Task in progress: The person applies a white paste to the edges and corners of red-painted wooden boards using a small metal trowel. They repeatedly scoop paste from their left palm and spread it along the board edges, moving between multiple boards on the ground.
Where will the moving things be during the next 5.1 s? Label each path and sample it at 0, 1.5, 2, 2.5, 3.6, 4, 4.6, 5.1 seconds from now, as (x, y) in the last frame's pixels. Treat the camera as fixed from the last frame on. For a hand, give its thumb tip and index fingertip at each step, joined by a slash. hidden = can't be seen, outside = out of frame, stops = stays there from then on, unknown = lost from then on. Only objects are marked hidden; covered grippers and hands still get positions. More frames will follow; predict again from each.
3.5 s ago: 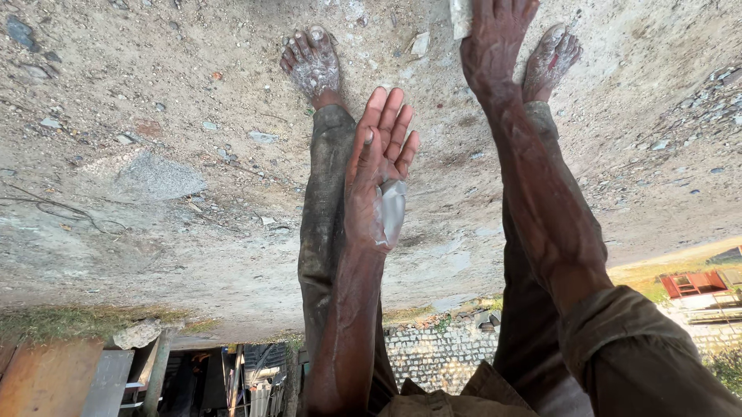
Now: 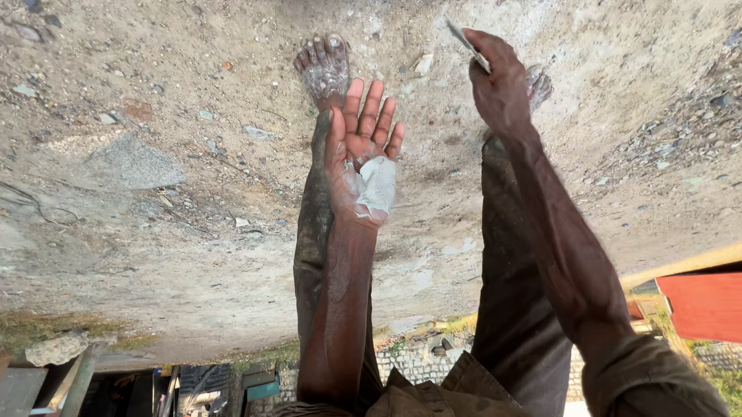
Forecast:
small flat metal trowel: (467, 45) hidden hidden (496, 28) (458, 235) (561, 193) outside outside
left hand: (329, 114)/(356, 81) (337, 123)/(372, 83) (332, 123)/(370, 82) (333, 118)/(368, 77) (359, 89)/(423, 65) (374, 69)/outside unknown

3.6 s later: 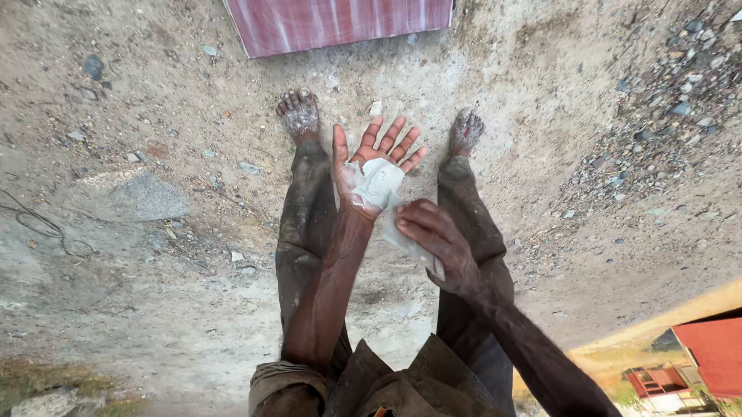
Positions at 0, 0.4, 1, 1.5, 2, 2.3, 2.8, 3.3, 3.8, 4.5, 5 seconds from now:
small flat metal trowel: (408, 237) (495, 205) (717, 216) outside outside outside hidden outside hidden hidden hidden
left hand: (329, 129)/(378, 111) (308, 96)/(381, 48) unknown
right hand: (413, 252)/(408, 226) (496, 222)/(487, 200) (695, 243)/(675, 209) outside unknown

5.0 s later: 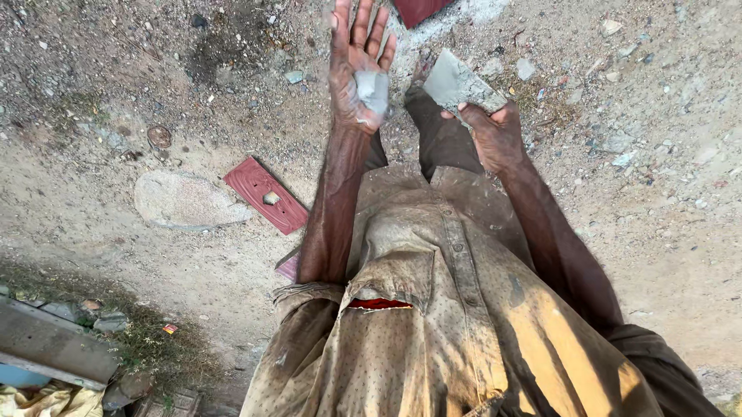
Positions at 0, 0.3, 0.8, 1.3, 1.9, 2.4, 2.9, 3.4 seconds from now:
small flat metal trowel: (461, 87) (424, 89) (419, 19) hidden hidden hidden hidden (357, 49)
left hand: (335, 32)/outside (412, 7)/(393, 2) (311, 48)/(312, 41) (320, 64)/(330, 61) (308, 60)/(320, 59) (312, 53)/(320, 51) (300, 45)/(311, 45) (305, 7)/outside
right hand: (462, 109)/(456, 94) (425, 104)/(419, 77) (415, 18)/(416, 8) (387, 12)/(386, 19) (368, 2)/(370, 15) outside outside (364, 67)/(357, 38)

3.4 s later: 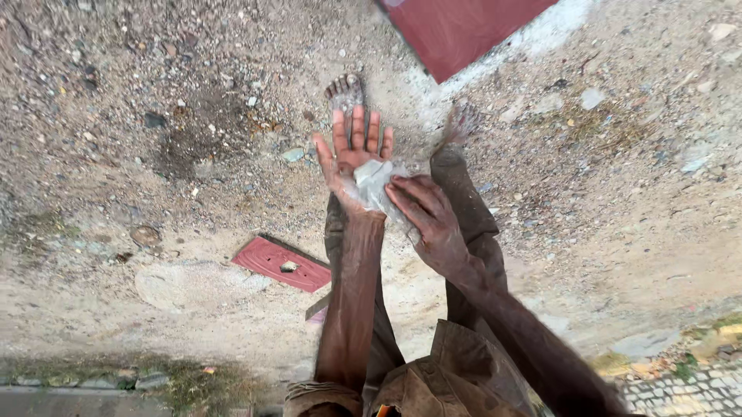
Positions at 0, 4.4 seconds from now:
small flat metal trowel: (392, 202) outside
left hand: (308, 144)/(336, 109) (479, 25)/outside
right hand: (404, 219)/(392, 192) outside

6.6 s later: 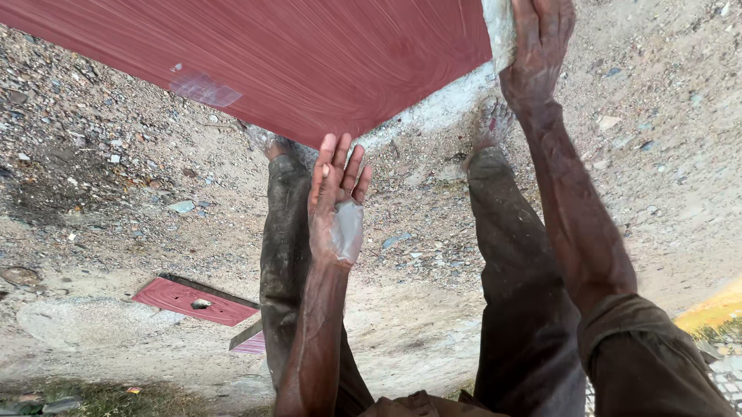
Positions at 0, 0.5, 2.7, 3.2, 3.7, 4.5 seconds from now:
small flat metal trowel: hidden (364, 232) hidden hidden outside (462, 160)
left hand: (325, 169)/(330, 137) (277, 184)/(311, 137) (311, 147)/(328, 111) (314, 145)/(333, 110) (318, 159)/(331, 122) (269, 161)/(307, 105)

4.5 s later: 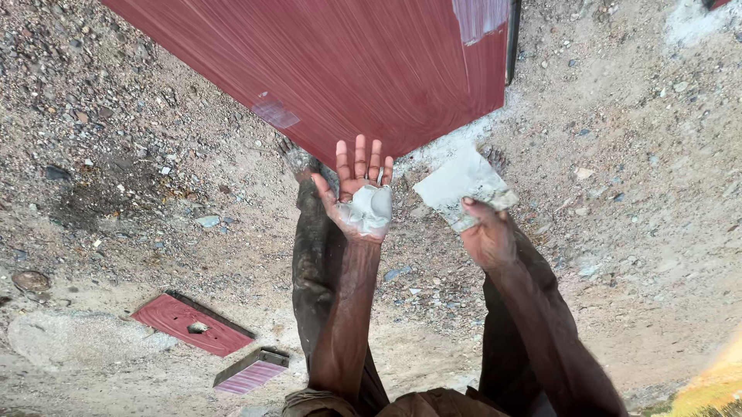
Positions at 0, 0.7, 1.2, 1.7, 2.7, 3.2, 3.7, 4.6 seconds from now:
small flat metal trowel: (465, 190) (504, 68) (528, 21) outside (549, 176) (554, 355) outside outside
left hand: (312, 177)/(344, 138) (317, 176)/(353, 140) (306, 168)/(340, 132) (280, 162)/(314, 110) (465, 209)/(534, 71) (594, 313)/(493, 137) unknown
right hand: (457, 210)/(452, 194) (498, 50)/(511, 19) unknown

